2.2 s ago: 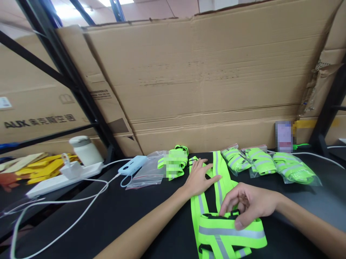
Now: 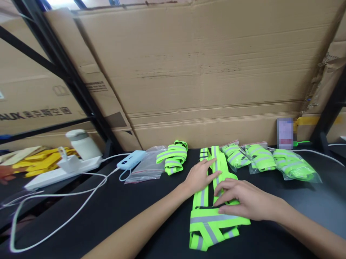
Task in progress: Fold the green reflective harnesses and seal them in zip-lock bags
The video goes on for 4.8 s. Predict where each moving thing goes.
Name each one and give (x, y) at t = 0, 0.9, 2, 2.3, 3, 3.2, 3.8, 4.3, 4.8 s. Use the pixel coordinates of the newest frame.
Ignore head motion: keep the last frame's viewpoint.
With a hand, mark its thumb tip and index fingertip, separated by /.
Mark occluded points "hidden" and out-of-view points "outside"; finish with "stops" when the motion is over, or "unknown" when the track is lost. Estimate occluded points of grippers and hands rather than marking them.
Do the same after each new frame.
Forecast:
green reflective harness: (215, 207) (216, 190) (215, 185) (224, 196) (228, 193) (228, 192) (225, 185) (223, 183) (223, 187)
left hand: (221, 172)/(217, 159) (221, 173)/(217, 164) (222, 171)/(215, 182) (222, 169)/(220, 192) (221, 195)/(214, 189) (220, 194)/(216, 189) (220, 197)/(207, 192) (218, 179)/(215, 182) (217, 182)/(211, 173)
right hand: (219, 213)/(214, 210) (217, 198)/(223, 207) (215, 202)/(212, 190) (219, 192)/(229, 201) (226, 184)/(233, 193) (237, 209)/(225, 186) (230, 184)/(230, 182) (229, 186)/(229, 174) (228, 183)/(226, 178)

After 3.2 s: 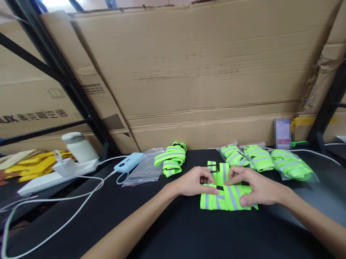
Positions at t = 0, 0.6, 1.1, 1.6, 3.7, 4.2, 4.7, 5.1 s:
green reflective harness: (226, 193) (223, 186) (222, 184) (221, 189) (221, 185) (223, 176) (229, 167) (235, 166)
clear zip-lock bag: (145, 165) (145, 165) (145, 165) (145, 165) (147, 146) (199, 163) (204, 164) (208, 154)
left hand: (219, 196)/(215, 190) (218, 198)/(205, 194) (216, 181)/(213, 183) (215, 184)/(209, 174) (148, 147)/(146, 149) (193, 153)/(191, 154) (209, 175)/(208, 173) (205, 168)/(210, 163)
right hand: (235, 211)/(223, 187) (228, 186)/(228, 183) (227, 187)/(227, 175) (226, 184)/(225, 179) (221, 195)/(211, 177) (222, 183)/(218, 166) (229, 170)/(226, 156) (233, 164)/(230, 152)

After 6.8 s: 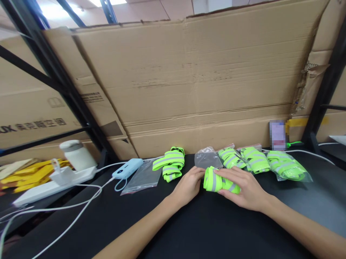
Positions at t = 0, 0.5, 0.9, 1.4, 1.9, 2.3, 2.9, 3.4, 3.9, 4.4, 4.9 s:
green reflective harness: (221, 182) (218, 187) (219, 182) (221, 179) (222, 177) (222, 179) (227, 177) (222, 187) (219, 184) (216, 178) (216, 180)
left hand: (200, 177)/(212, 176) (202, 174)/(208, 173) (202, 175)/(209, 166) (205, 180)/(215, 166) (207, 183)/(220, 167) (208, 185)/(223, 169) (214, 187)/(228, 171) (206, 177)/(216, 170) (220, 201)/(223, 171) (216, 189)/(217, 171) (218, 194)/(220, 176)
right hand: (222, 189)/(215, 173) (219, 197)/(210, 180) (220, 190)/(213, 174) (222, 184)/(217, 169) (222, 182)/(218, 168) (220, 183)/(219, 170) (222, 179)/(224, 167) (228, 205)/(220, 163) (221, 197)/(220, 168) (226, 186)/(221, 168) (225, 186)/(221, 172)

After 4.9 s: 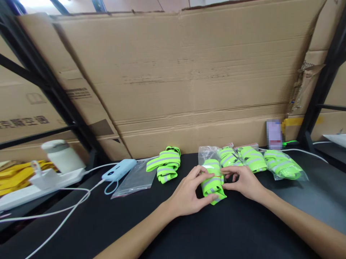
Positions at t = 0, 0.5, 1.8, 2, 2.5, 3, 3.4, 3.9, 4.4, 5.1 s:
green reflective harness: (213, 181) (214, 185) (212, 172) (212, 171) (211, 171) (211, 168) (209, 164) (210, 159) stops
left hand: (215, 195)/(217, 177) (216, 193)/(218, 179) (207, 187)/(212, 181) (207, 184)/(210, 172) (205, 177)/(208, 171) (203, 176)/(206, 172) (211, 181)/(208, 177) (207, 173)/(210, 168) (214, 173)/(209, 169) (210, 169)/(207, 168)
right hand: (223, 186)/(219, 173) (226, 182)/(220, 175) (222, 182)/(217, 175) (222, 179)/(218, 174) (220, 192)/(220, 184) (217, 180)/(213, 169) (217, 174)/(210, 170) (217, 171)/(213, 161) (220, 168)/(217, 164) (219, 165)/(213, 160)

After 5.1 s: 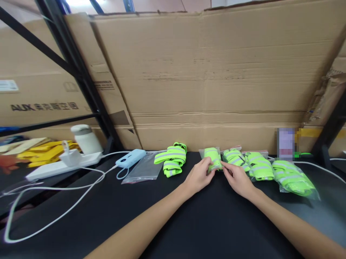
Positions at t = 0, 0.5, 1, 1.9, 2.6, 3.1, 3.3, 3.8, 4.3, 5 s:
left hand: (214, 170)/(211, 169) (214, 169)/(209, 167) (218, 174)/(211, 169) (212, 167)/(209, 168) (212, 175)/(210, 173) (214, 173)/(209, 174) (212, 172)/(209, 173) (209, 170)/(204, 167) (204, 169)/(202, 168) (205, 170)/(200, 171)
right hand: (223, 168)/(218, 162) (225, 171)/(219, 161) (223, 174)/(220, 161) (219, 175)/(219, 180) (218, 176)/(215, 182) (218, 180)/(216, 189) (217, 177)/(221, 185) (220, 174)/(216, 163) (220, 175)/(214, 170) (223, 170)/(220, 172)

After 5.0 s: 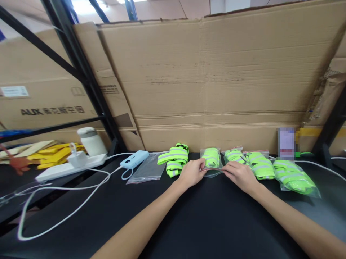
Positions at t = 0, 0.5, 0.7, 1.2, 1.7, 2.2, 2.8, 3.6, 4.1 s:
left hand: (207, 170)/(202, 170) (208, 171)/(206, 168) (209, 171)/(214, 169) (209, 171)/(214, 172) (215, 172)/(213, 173) (212, 171)/(214, 171) (212, 171)/(214, 171) (210, 172)/(215, 174) (215, 176)/(216, 179)

